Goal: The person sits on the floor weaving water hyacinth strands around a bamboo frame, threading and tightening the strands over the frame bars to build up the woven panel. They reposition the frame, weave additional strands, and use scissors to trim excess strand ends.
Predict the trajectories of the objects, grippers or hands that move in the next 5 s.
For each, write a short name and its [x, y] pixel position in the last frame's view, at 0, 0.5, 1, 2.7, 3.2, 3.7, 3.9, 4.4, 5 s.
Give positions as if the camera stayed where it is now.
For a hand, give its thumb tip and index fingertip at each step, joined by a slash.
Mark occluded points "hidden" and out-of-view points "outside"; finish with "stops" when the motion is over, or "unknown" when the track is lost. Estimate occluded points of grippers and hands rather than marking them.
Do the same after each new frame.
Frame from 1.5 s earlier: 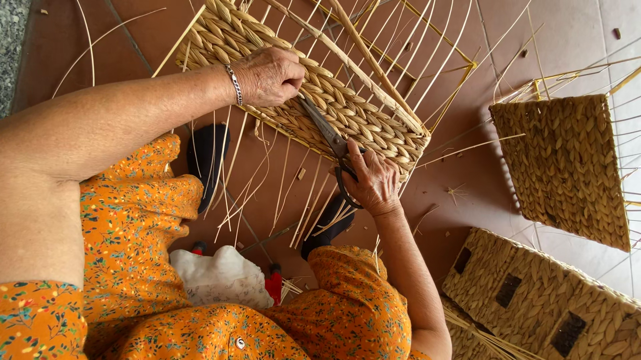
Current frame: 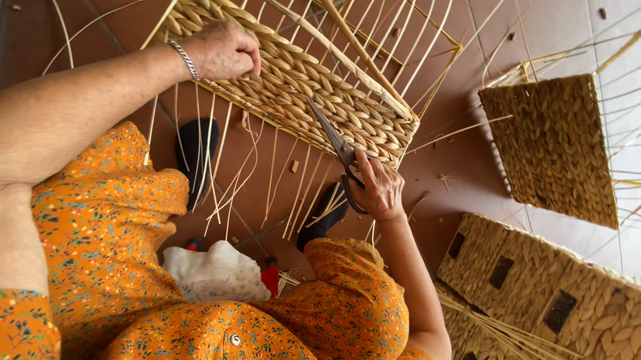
black-handled scissors: [343, 151] [324, 145] [306, 129] [366, 147] [443, 194] [434, 184] [443, 156] [448, 125] [530, 97]
partly woven basket panel on yellow frame: [292, 82] [292, 82] [292, 82] [286, 73] [282, 82] [278, 91] [282, 83] [326, 61] [484, 116]
left hand: [259, 61]/[266, 74] [269, 85]/[266, 88] [264, 80]/[259, 79] outside unknown
right hand: [346, 174]/[358, 145] [331, 170]/[341, 137] [316, 154]/[321, 119] [358, 174]/[381, 147] [428, 207]/[441, 197] [413, 184]/[438, 172] [418, 156]/[451, 139] [416, 142]/[454, 109] [459, 130]/[549, 115]

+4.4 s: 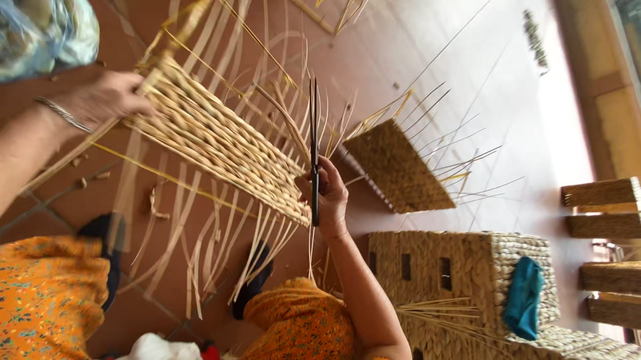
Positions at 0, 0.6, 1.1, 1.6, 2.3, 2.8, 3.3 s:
black-handled scissors: [314, 165] [345, 136] [406, 133] outside [534, 356] [346, 346] outside
partly woven basket panel on yellow frame: [220, 140] [325, 149] [358, 181] [479, 182] [349, 221] [199, 294] [181, 293]
left hand: [184, 114]/[175, 110] [334, 205]/[344, 182] [204, 191]/[211, 185] [245, 187]/[253, 195] [122, 83]/[151, 104] [59, 254]/[97, 245] unknown
right hand: [299, 181]/[315, 155] [317, 163]/[360, 145] [394, 159]/[416, 138] outside [495, 336]/[518, 336] [332, 338]/[343, 334] [309, 348]/[323, 340]

